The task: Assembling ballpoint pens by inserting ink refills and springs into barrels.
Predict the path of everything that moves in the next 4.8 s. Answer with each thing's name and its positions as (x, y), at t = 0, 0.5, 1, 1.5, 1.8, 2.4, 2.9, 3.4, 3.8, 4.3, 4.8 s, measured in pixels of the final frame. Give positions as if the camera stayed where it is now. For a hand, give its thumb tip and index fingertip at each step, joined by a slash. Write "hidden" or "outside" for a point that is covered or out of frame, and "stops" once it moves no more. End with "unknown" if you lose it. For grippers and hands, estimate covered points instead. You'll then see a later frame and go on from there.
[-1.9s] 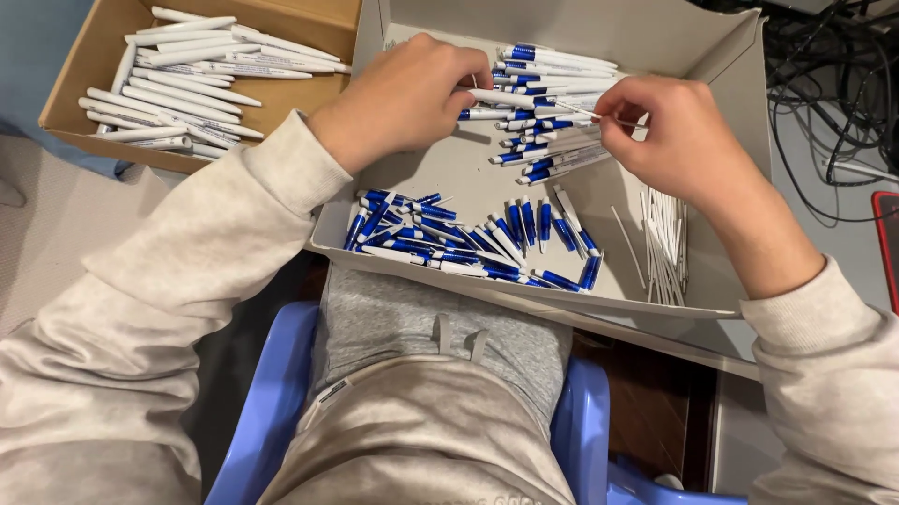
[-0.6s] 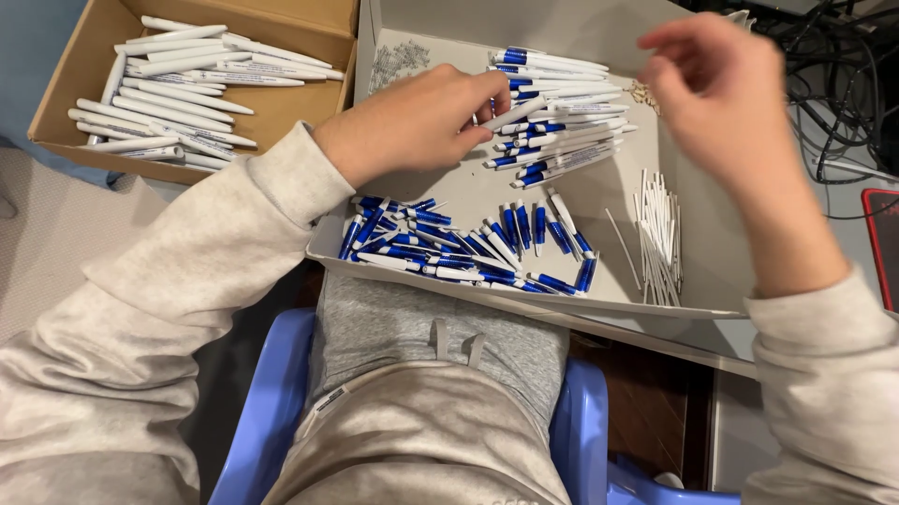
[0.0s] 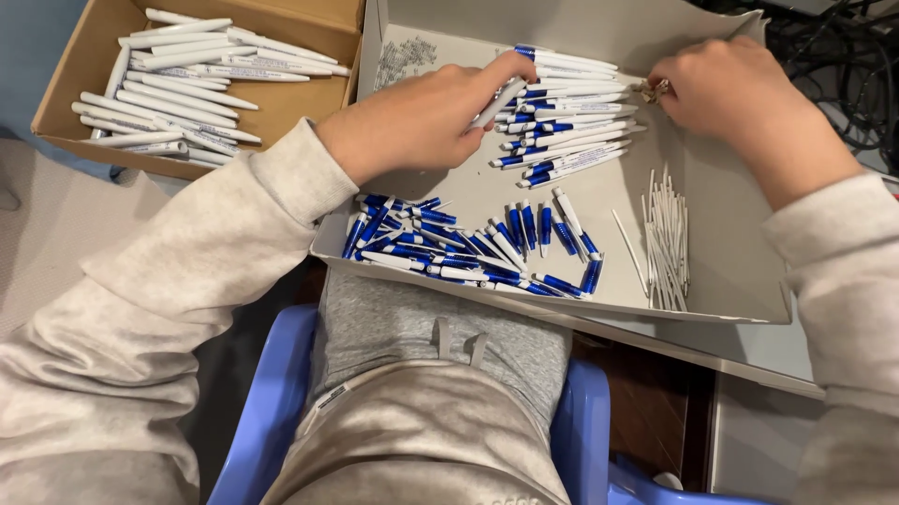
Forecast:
white pen barrel: (499, 102) (505, 127) (479, 182) (510, 147) (516, 79) (524, 83) (525, 80) (526, 76) (534, 82) (530, 93) (529, 76)
small beige clicker piece: hidden hidden hidden (659, 58) (573, 104) (549, 140) hidden hidden hidden hidden hidden
blue pen top with white clip: hidden hidden hidden (488, 197) (533, 135) (540, 138) (543, 141) (545, 130) (550, 137) (544, 163) (568, 137)
left hand: (479, 128)/(526, 85) (479, 155)/(517, 142) (437, 218)/(480, 205) (490, 195)/(514, 170) (520, 141)/(529, 94) (526, 145)/(536, 95) (532, 143)/(538, 94) (539, 146)/(538, 91) (544, 151)/(548, 99) (544, 151)/(547, 104) (549, 137)/(545, 91)
right hand: (670, 93)/(670, 96) (658, 98)/(665, 100) (666, 99)/(666, 95) (661, 67)/(658, 60) (585, 118)/(577, 114) (551, 141)/(555, 139) (540, 162)/(539, 147) (547, 144)/(539, 139) (552, 141)/(546, 144) (546, 153)/(558, 160) (567, 129)/(568, 131)

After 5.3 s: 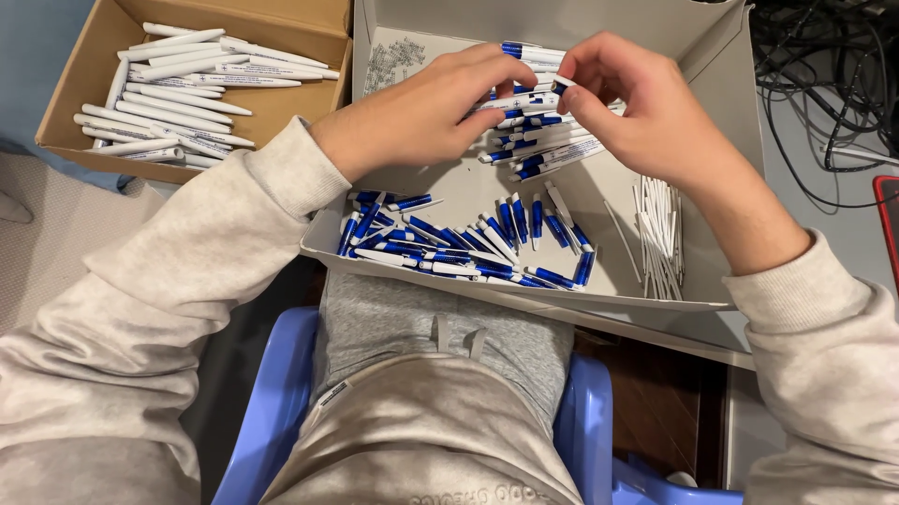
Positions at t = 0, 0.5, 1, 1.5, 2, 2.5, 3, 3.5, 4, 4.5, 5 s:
blue pen top with white clip: (562, 87) (562, 96) (559, 103) (552, 109) (558, 93) (548, 109) (545, 102) (545, 102) (546, 111) (540, 118) (541, 117)
left hand: (504, 113)/(527, 93) (515, 107)/(521, 98) (517, 113)/(524, 104) (516, 120)/(536, 102) (517, 106)/(521, 106) (521, 112)/(511, 114) (520, 116)/(519, 103) (521, 109)/(512, 113) (519, 117)/(513, 117) (519, 130)/(514, 115) (522, 118)/(510, 119)
right hand: (567, 95)/(564, 86) (560, 106)/(558, 96) (554, 110)/(549, 105) (546, 112)/(549, 107) (563, 104)/(558, 92) (557, 85)/(564, 139) (563, 94)/(561, 127) (554, 114)/(557, 104) (554, 98)/(569, 138) (554, 110)/(562, 128) (548, 123)/(556, 122)

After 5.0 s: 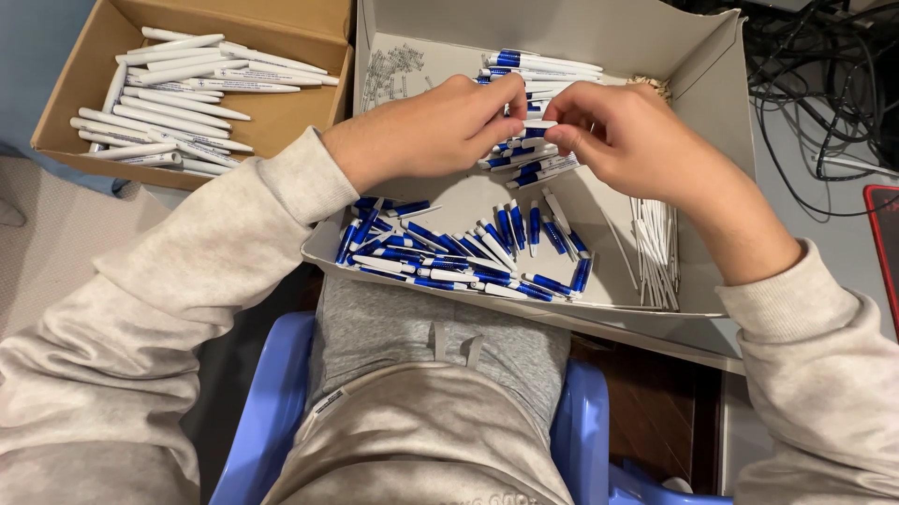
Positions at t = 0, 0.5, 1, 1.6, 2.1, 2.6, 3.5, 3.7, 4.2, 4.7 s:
white pen barrel: (508, 123) (506, 123) (505, 126) (504, 128) (505, 128) (507, 129) (517, 134) (522, 133) (535, 112) (539, 137)
blue pen top with white clip: (542, 125) (549, 122) (541, 124) (540, 125) (549, 124) (542, 125) (540, 130) (541, 129) (576, 93) (598, 48)
left hand: (524, 126)/(512, 127) (521, 133)/(511, 132) (522, 140)/(514, 126) (519, 139)/(521, 124) (525, 144)/(521, 130) (526, 141)/(514, 136) (526, 145)/(514, 150) (527, 145)/(493, 159) (526, 138)/(534, 154) (545, 157)/(523, 192)
right hand: (549, 131)/(556, 130) (546, 138)/(550, 115) (554, 112)/(571, 155) (553, 120)/(573, 151) (549, 129)/(562, 134) (550, 130)/(558, 128) (551, 130)/(571, 142) (553, 125)/(588, 153) (555, 108)/(547, 100) (595, 52)/(580, 1)

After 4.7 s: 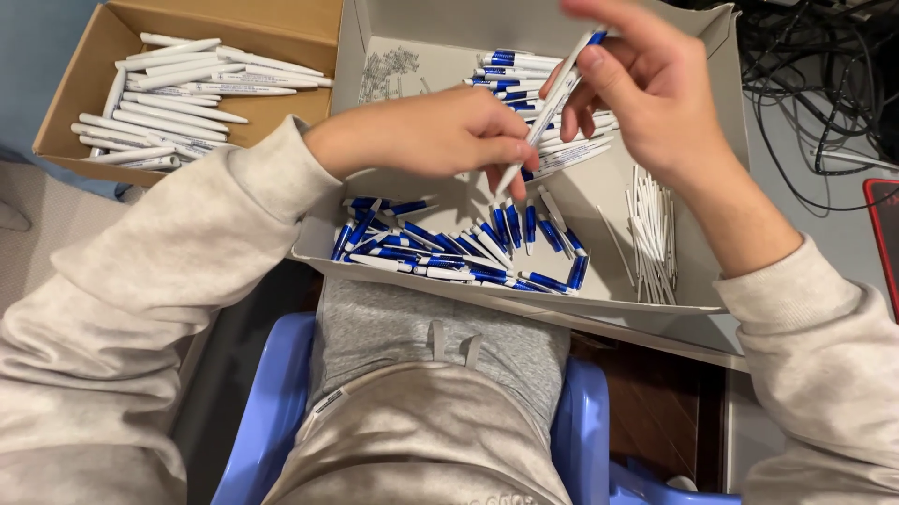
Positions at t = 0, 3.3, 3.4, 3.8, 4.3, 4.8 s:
white pen barrel: (532, 136) (563, 74) stops
blue pen top with white clip: (589, 46) (522, 70) stops
white pen barrel: hidden hidden (440, 50) (471, 182) (465, 192) (466, 181)
thin white ink refill: hidden hidden hidden (612, 246) (614, 239) (627, 88)
right hand: (584, 50)/(568, 0) (673, 47)/(689, 63) (678, 65)/(677, 79) (614, 197)/(623, 199) (601, 218)/(615, 224) (627, 81)/(631, 89)

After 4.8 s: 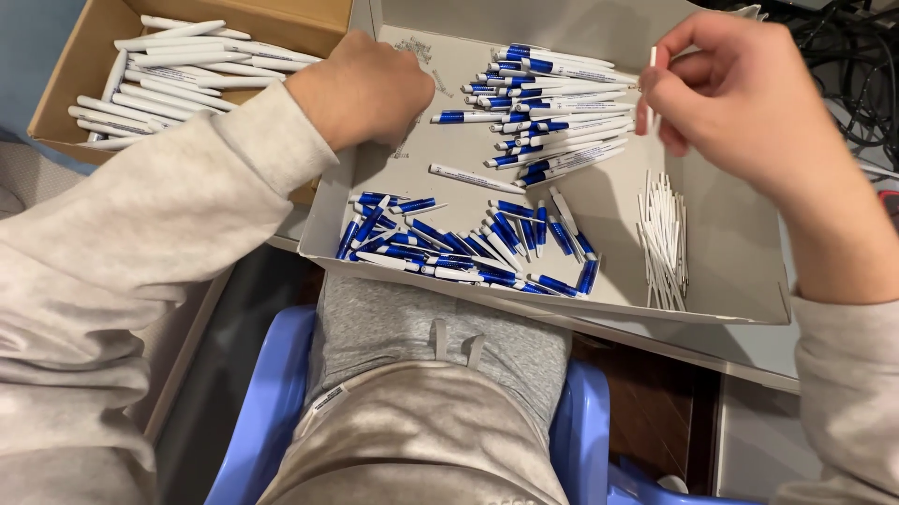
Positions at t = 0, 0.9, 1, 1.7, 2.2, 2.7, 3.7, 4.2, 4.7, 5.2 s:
thin white ink refill: (652, 87) (602, 93) (601, 96) (592, 109) (590, 110) (591, 110) (571, 119) (561, 128) stops
small metal spring: hidden hidden hidden hidden hidden hidden (507, 95) (509, 108) (509, 108) (514, 125)
left hand: (391, 129)/(396, 113) (406, 86)/(411, 90) (422, 76)/(431, 89) (392, 83)/(398, 89) (405, 86)/(412, 98) (410, 90)/(410, 95) (500, 95)/(505, 92) (509, 113)/(505, 105) (508, 113)/(504, 104) (513, 127)/(511, 126)
right hand: (652, 79)/(656, 89) (613, 100)/(597, 86) (622, 95)/(598, 98) (618, 106)/(594, 114) (618, 106)/(592, 114) (620, 107)/(593, 114) (589, 131)/(588, 138) (585, 139)/(584, 145) (587, 139)/(585, 143) (579, 138)/(577, 140)

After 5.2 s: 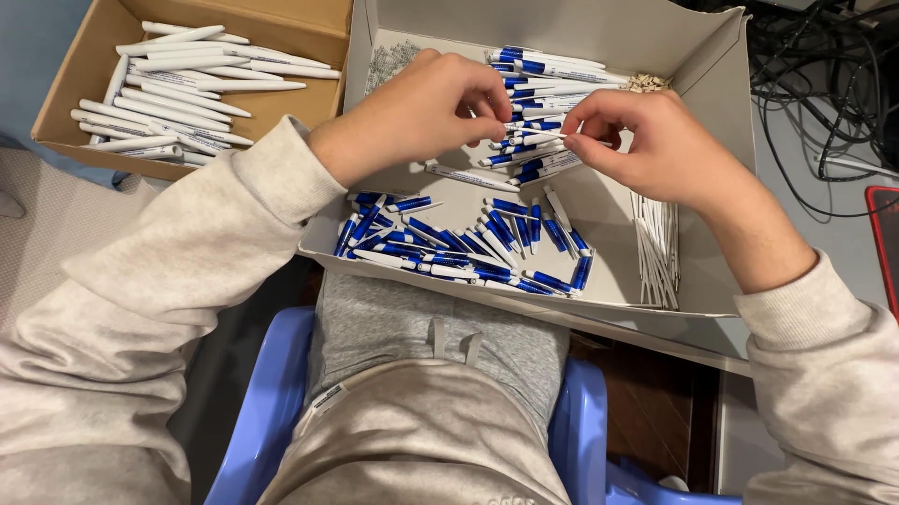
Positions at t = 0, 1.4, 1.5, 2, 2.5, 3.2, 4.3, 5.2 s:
white pen barrel: (472, 178) (472, 178) (472, 178) (476, 181) (497, 166) (494, 98) (509, 107) (509, 160)
thin white ink refill: (551, 133) (539, 138) (538, 141) (562, 112) (582, 101) (576, 120) (585, 117) hidden
small metal spring: (507, 128) (525, 136) (513, 137) (535, 97) (548, 99) (539, 116) hidden hidden
left hand: (506, 130)/(504, 129) (519, 139)/(497, 143) (516, 156)/(504, 134) (451, 173)/(448, 163) (466, 148)/(466, 148) (517, 108)/(512, 99) (529, 123)/(536, 112) (521, 161)/(526, 146)
right hand: (570, 140)/(569, 142) (557, 141)/(552, 165) (561, 142)/(555, 163) (574, 121)/(572, 130) (587, 107)/(586, 120) (588, 126)/(583, 126) (578, 123)/(564, 114) (551, 147)/(548, 134)

